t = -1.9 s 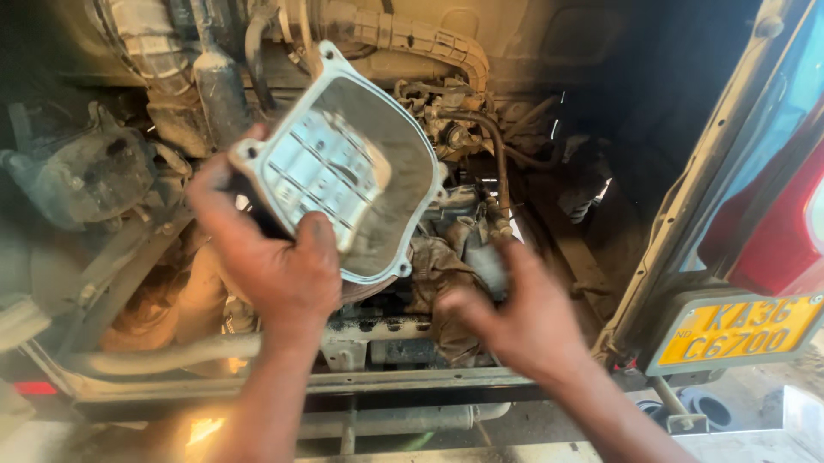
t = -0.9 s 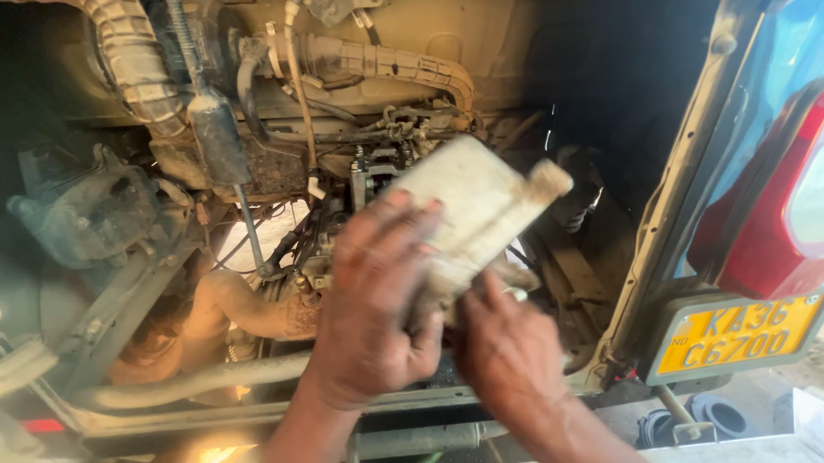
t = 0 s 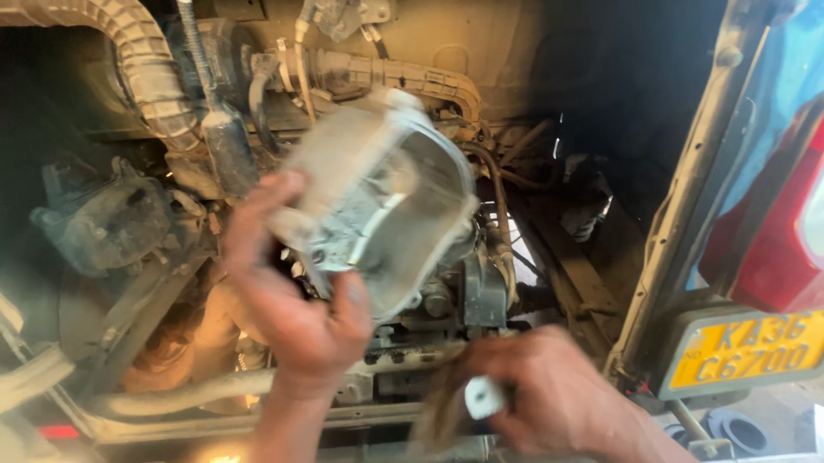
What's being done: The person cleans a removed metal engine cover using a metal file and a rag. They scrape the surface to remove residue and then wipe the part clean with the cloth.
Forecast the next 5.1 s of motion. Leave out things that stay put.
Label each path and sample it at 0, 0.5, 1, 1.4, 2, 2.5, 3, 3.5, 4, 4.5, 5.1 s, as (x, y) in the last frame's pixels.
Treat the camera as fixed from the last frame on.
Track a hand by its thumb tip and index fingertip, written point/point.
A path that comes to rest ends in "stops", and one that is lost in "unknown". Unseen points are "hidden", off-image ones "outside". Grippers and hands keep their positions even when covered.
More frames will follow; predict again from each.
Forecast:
silver metal engine cover: (380, 206) (404, 228) (367, 208) (332, 209) (363, 218) (328, 211) (362, 225) (378, 234) (367, 222) stops
flat metal file blade: (482, 396) (483, 316) (559, 290) (556, 257) (515, 286) (482, 310) (497, 323) (537, 258) (528, 298) (525, 225) (566, 226)
dirty brown rag: (445, 409) (472, 250) (515, 288) (534, 286) (505, 298) (461, 311) (447, 339) (449, 375) hidden hidden hidden
left hand: (350, 254)/(281, 202) (356, 281)/(299, 216) (329, 260)/(274, 213) (275, 246)/(222, 201) (309, 254)/(256, 198) (274, 238)/(225, 192) (306, 246)/(270, 191) (332, 240)/(301, 175) (327, 237)/(289, 184) (316, 242)/(278, 189) (314, 250)/(284, 189)
right hand: (481, 392)/(471, 365) (459, 304)/(475, 247) (519, 282)/(522, 255) (536, 274)/(535, 244) (538, 263)/(525, 261) (460, 330)/(464, 272) (466, 346)/(468, 276) (562, 189)/(529, 198) (475, 308)/(490, 293) (501, 250)/(506, 233) (516, 235)/(524, 223)

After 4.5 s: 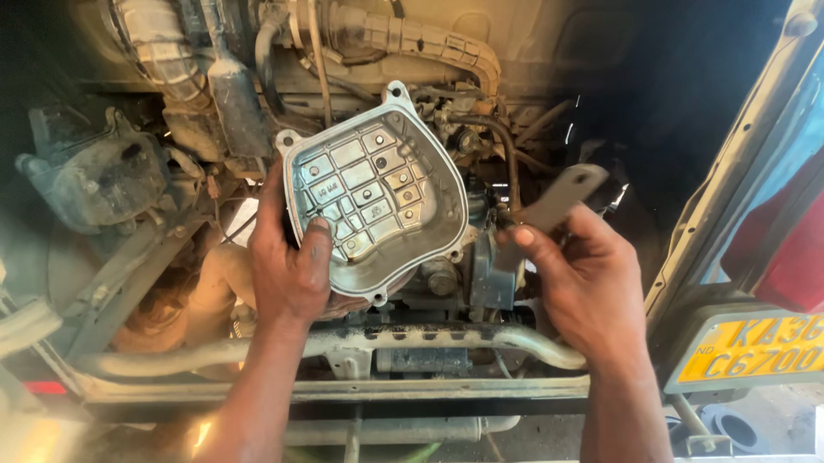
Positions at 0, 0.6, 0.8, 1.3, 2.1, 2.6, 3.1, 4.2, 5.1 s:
flat metal file blade: (547, 210) (596, 212) (543, 216) (521, 231) (560, 232) (583, 241) (557, 241) (529, 256) (465, 275)
left hand: (323, 216)/(284, 158) (321, 225)/(290, 159) (319, 231)/(290, 154) (320, 230)/(292, 157) (313, 233)/(293, 156) (315, 235)/(290, 158) (315, 236)/(286, 156) (317, 232)/(289, 152) (320, 238)/(293, 157)
right hand: (520, 236)/(525, 218) (539, 220)/(548, 207) (507, 221)/(509, 216) (504, 235)/(505, 226) (500, 238)/(499, 234) (514, 238)/(506, 235) (505, 251)/(506, 244) (482, 264)/(441, 254) (472, 257)/(451, 254)

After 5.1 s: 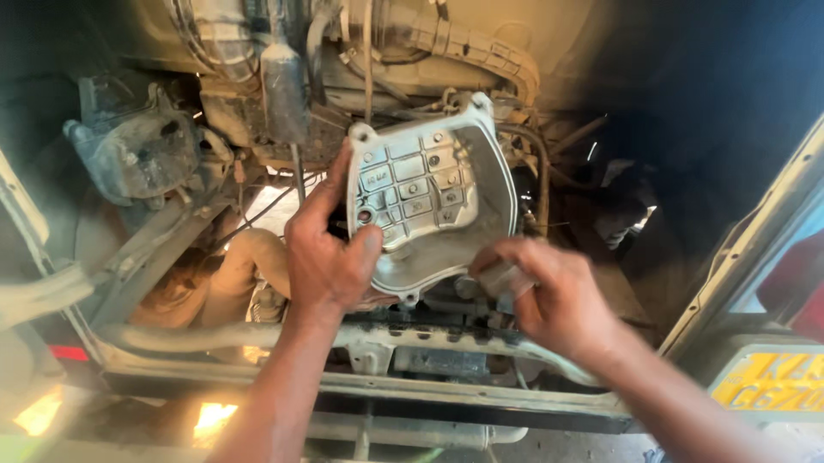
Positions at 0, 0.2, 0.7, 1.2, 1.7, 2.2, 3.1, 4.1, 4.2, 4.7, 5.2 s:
silver metal engine cover: (431, 201) (425, 197) (424, 193) (422, 193) (424, 194) (421, 191) (418, 189) (417, 188) (420, 187) (416, 184) (414, 183)
flat metal file blade: (509, 278) (626, 221) (645, 217) (584, 240) (504, 228) (626, 267) (546, 250) (557, 262) (468, 240) (589, 189) (568, 195)
left hand: (366, 225)/(348, 142) (359, 219)/(343, 143) (358, 215)/(342, 139) (361, 214)/(341, 144) (363, 219)/(341, 148) (357, 216)/(342, 150) (357, 211)/(345, 154) (356, 211)/(354, 171) (358, 208)/(348, 151) (352, 200)/(357, 164) (351, 207)/(360, 175)
right hand: (517, 260)/(496, 255) (575, 240)/(565, 234) (556, 231)/(553, 226) (540, 236)/(532, 234) (516, 242)/(515, 243) (556, 235)/(550, 234) (528, 242)/(517, 232) (520, 251)/(508, 222) (524, 254)/(506, 226) (546, 212)/(544, 198) (509, 225)/(518, 205)

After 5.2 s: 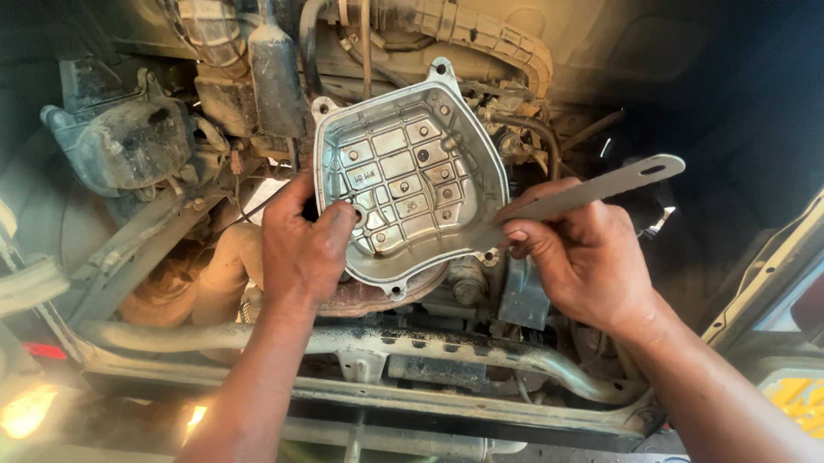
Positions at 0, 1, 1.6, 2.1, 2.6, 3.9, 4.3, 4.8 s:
flat metal file blade: (575, 198) (575, 191) (570, 193) (695, 167) (576, 202) (611, 185) stops
left hand: (341, 207)/(353, 173) (343, 200)/(348, 161) (343, 202)/(354, 164) (340, 204)/(351, 171) (344, 204)/(339, 152) (339, 209)/(353, 184) (341, 211)/(352, 191) (346, 209)/(338, 161)
right hand: (510, 229)/(520, 208) (514, 225)/(521, 214) (512, 228)/(514, 218) (613, 192)/(622, 170) (558, 229)/(559, 218) (546, 209)/(537, 214) (539, 215)/(535, 220) (563, 187)/(544, 178)

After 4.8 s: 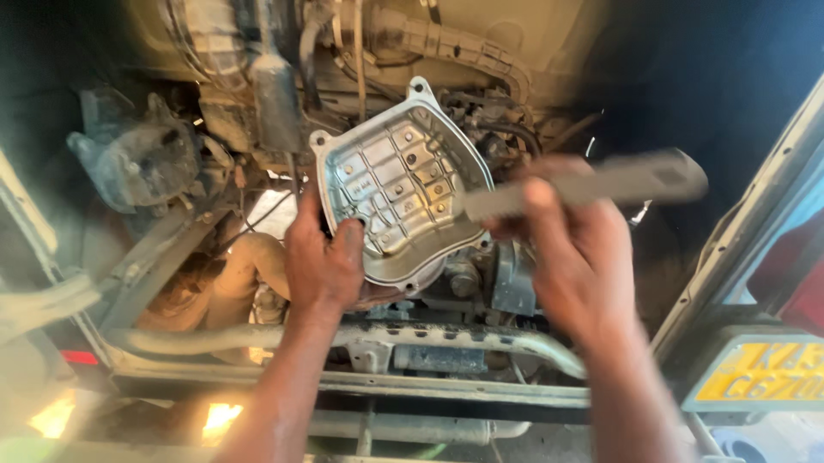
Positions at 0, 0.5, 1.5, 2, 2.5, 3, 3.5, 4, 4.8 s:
silver metal engine cover: (403, 190) (417, 195) (415, 196) (418, 193) (410, 200) (411, 188) (419, 199) (420, 201) (396, 194)
flat metal file blade: (582, 188) (551, 269) (522, 330) (541, 313) hidden hidden hidden hidden hidden
dirty brown rag: hidden hidden hidden hidden outside (470, 460) (467, 357) (435, 290) (501, 321)
left hand: (351, 221)/(342, 178) (360, 226)/(331, 166) (359, 219)/(337, 164) (359, 222)/(345, 169) (367, 216)/(351, 178) (363, 218)/(341, 162) (369, 221)/(322, 149) (370, 230)/(332, 152) (337, 223)/(311, 155)
right hand: (540, 193)/(525, 186) (481, 270)/(493, 261) (462, 313)/(463, 301) (478, 306)/(468, 300) outside outside (508, 302)/(508, 304) (442, 289)/(462, 279) (542, 307)/(540, 240)

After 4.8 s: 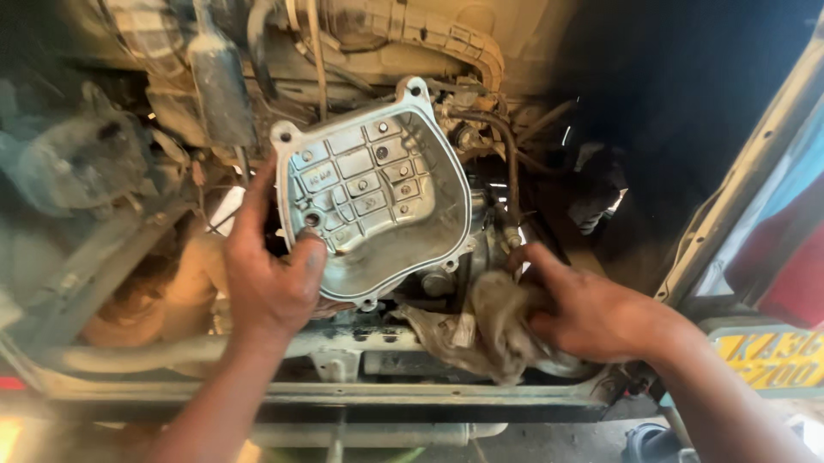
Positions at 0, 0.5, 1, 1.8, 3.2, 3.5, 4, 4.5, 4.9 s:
silver metal engine cover: (373, 199) (386, 203) (387, 202) (388, 203) (385, 212) (395, 218) (389, 212) (395, 213) (394, 216)
dirty brown rag: (487, 328) (504, 363) (470, 322) (497, 339) (446, 295) (443, 330) (437, 311) (416, 358) (375, 382)
left hand: (309, 231)/(280, 159) (327, 239)/(304, 169) (329, 243)/(305, 171) (331, 237)/(306, 165) (338, 262)/(292, 169) (341, 265)/(295, 173) (342, 267)/(289, 170) (357, 268)/(288, 178) (356, 263)/(284, 182)
right hand: (528, 313)/(525, 243) (527, 356)/(522, 323) (528, 359)/(520, 335) (543, 320)/(540, 314) (451, 149)/(454, 133) (484, 200)/(483, 192) (474, 199)/(478, 193) (474, 264)/(476, 246) (430, 301)/(432, 294)

